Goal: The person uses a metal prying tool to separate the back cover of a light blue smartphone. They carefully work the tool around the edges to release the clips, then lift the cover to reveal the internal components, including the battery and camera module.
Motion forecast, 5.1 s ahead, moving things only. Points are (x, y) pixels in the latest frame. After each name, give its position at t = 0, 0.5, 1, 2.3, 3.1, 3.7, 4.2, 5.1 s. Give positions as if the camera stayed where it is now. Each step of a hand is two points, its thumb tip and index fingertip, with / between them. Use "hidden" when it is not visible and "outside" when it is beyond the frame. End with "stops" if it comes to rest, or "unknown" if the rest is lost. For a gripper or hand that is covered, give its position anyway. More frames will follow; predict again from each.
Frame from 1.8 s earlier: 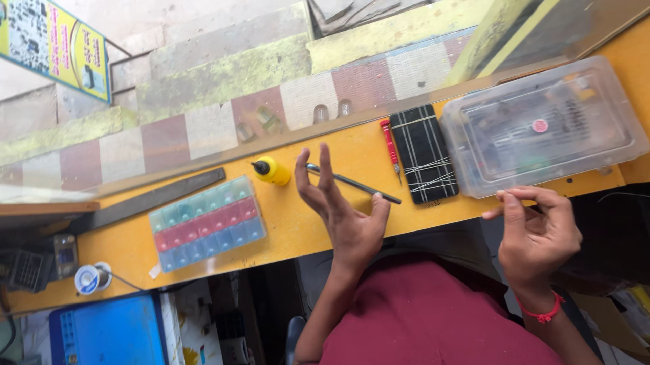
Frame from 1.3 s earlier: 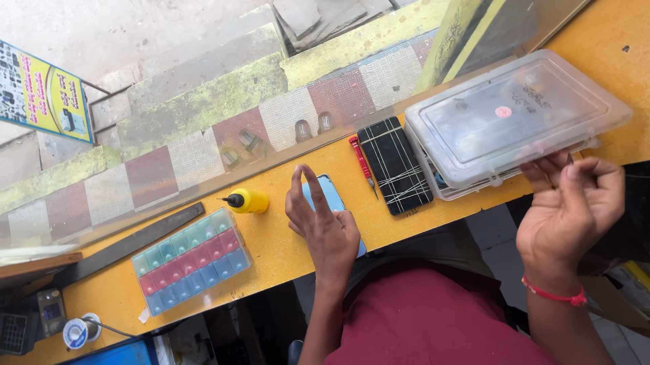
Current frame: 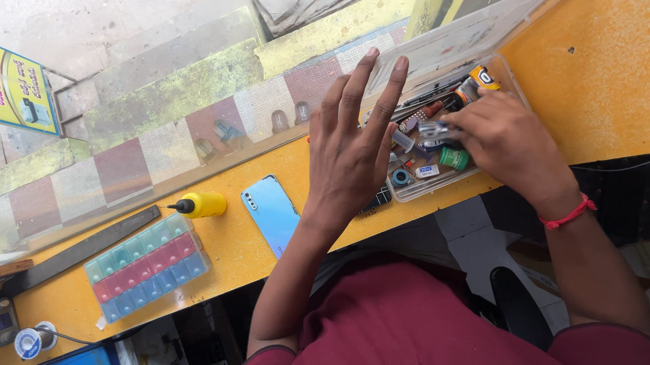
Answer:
perforated metal stencil: (437, 130) (421, 136) (501, 105) (424, 136) (415, 123) (464, 127) (507, 130) (507, 130)
left hand: (391, 125)/(400, 77) (391, 122)/(395, 73) (387, 122)/(395, 75) (385, 136)/(394, 89) (362, 140)/(378, 87) (362, 146)/(372, 90) (362, 145)/(374, 90) (367, 137)/(392, 79)
right hand: (455, 134)/(451, 115) (438, 154)/(435, 119) (468, 120)/(473, 99) (457, 136)/(442, 119) (416, 188)/(403, 137) (445, 141)/(451, 131) (415, 137)/(411, 125) (405, 121)/(408, 117)

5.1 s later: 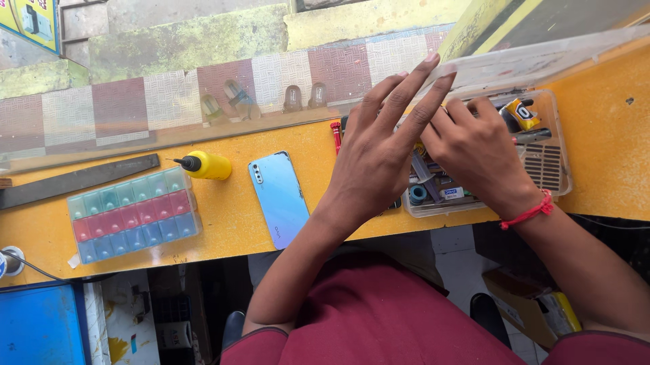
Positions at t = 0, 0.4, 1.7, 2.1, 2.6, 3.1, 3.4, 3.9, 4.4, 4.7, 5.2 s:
light blue smartphone: (280, 200) (280, 200) (285, 199) (292, 209) (294, 202) (289, 200) (278, 203) (288, 203) (295, 203) (298, 206) (302, 206)
clear plastic toolbox lid: (523, 61) (518, 66) (445, 156) stops
thin metal prying tool: hidden hidden (336, 191) (335, 204) (313, 201) (317, 205) (327, 210) (339, 231) (340, 238) stops
left hand: (395, 137)/(443, 84) (399, 138)/(437, 101) (285, 193)/(269, 184) (284, 197)/(291, 173) (288, 194)/(285, 168) (286, 192)/(280, 172) (263, 196)/(286, 170) (254, 190)/(313, 180) (264, 180)/(317, 177) (266, 181)/(318, 179) (270, 179)/(320, 177)
right hand: (435, 130)/(438, 127) (490, 161)/(492, 155) (334, 190)/(330, 184) (336, 211)/(331, 198) (320, 213)/(314, 189) (323, 216)/(315, 192) (329, 216)/(335, 212) (339, 237)/(343, 237) (340, 239)/(343, 244) (341, 241)/(349, 248) (343, 244)/(350, 251)

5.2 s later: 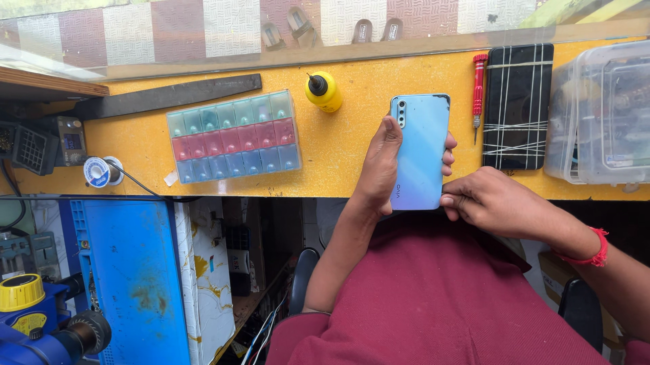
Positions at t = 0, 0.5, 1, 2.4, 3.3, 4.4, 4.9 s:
light blue smartphone: (418, 152) (417, 153) (414, 150) (420, 147) (419, 139) (405, 135) (394, 135)
thin metal prying tool: (444, 197) (444, 197) (445, 195) (455, 193) (389, 230) (466, 173) (430, 190)
left hand: (385, 117)/(437, 122) (387, 117)/(436, 122) (381, 118)/(431, 116) (375, 113)/(442, 122) (366, 120)/(432, 107) (350, 119)/(423, 111) (337, 137)/(401, 106)
right hand: (444, 201)/(449, 209) (445, 201)/(452, 215) (438, 198)/(455, 221) (457, 200)/(467, 204) (402, 237)/(415, 247) (473, 178)/(478, 184) (430, 185)/(435, 209)

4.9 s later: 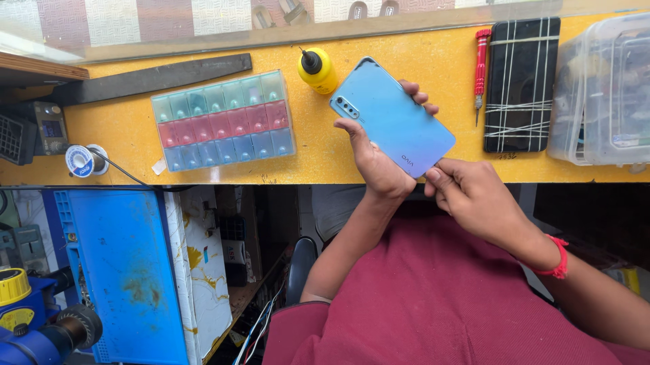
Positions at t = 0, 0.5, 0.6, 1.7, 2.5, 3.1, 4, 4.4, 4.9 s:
light blue smartphone: (392, 118) (386, 130) (388, 133) (420, 222) (434, 221) (425, 218) (397, 216) stops
thin metal prying tool: (429, 175) (432, 173) (436, 173) (443, 186) (456, 191) (445, 178) (423, 223) (425, 228) (422, 231)
left hand: (332, 121)/(399, 88) (334, 156)/(378, 93) (344, 162)/(370, 94) (448, 212)/(416, 177) (463, 219)/(434, 173) (452, 214)/(414, 170) (433, 196)/(384, 167) (435, 197)/(386, 168) (430, 196)/(382, 171)
right hand: (430, 170)/(435, 194) (424, 171)/(416, 168) (431, 172)/(416, 153) (466, 196)/(467, 183) (477, 206)/(464, 197) (459, 206)/(448, 178) (430, 235)/(426, 228) (429, 241)/(424, 232) (425, 243)/(424, 234)

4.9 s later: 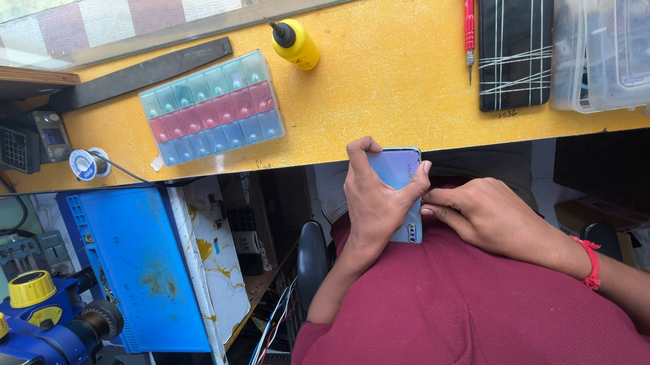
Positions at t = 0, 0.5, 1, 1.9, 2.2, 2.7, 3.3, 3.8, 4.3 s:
light blue smartphone: (395, 195) (407, 191) (392, 185) (394, 183) (394, 184) (385, 181) (401, 87) (392, 86) (391, 87)
thin metal prying tool: (425, 203) (424, 204) (423, 204) (434, 200) (431, 207) (428, 207) (448, 134) (442, 135) (445, 130)
left hand: (429, 165)/(376, 145) (445, 168)/(390, 139) (423, 157)/(369, 142) (425, 156)/(371, 136) (425, 156)/(372, 138) (407, 149)/(353, 146) (431, 41)/(368, 39) (412, 39)/(358, 33) (407, 39)/(354, 41)
right hand: (428, 215)/(427, 206) (447, 206)/(435, 200) (422, 215)/(428, 211) (447, 216)/(433, 195) (441, 223)/(428, 208) (447, 221)/(425, 203) (454, 148)/(450, 130) (453, 140)/(440, 128) (450, 143)/(445, 122)

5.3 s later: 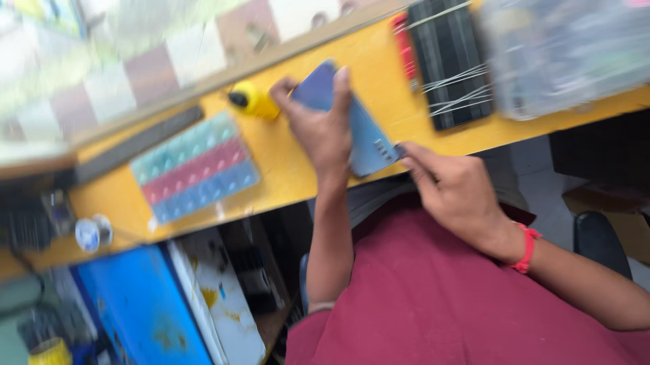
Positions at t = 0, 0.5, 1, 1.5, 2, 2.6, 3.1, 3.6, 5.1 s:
light blue smartphone: (344, 119) (374, 118) (364, 126) (359, 139) (349, 144) (343, 149) (355, 153) (357, 152) (363, 166)
thin metal prying tool: (400, 151) (426, 157) hidden hidden hidden hidden hidden hidden hidden
left hand: (340, 76)/(298, 83) (371, 70)/(325, 68) (337, 100)/(315, 93) (345, 132)/(338, 126) (384, 152)/(372, 140) (375, 154)/(354, 149) (391, 154)/(370, 159) (404, 155)/(373, 157) (400, 162)/(377, 162)
right hand: (404, 163)/(400, 142) (428, 170)/(435, 166) (436, 161)/(443, 153) (414, 152)/(416, 137) (413, 156)/(411, 130) (415, 162)/(412, 136) (434, 159)/(421, 141) (433, 157)/(421, 141) (441, 166)/(421, 139)

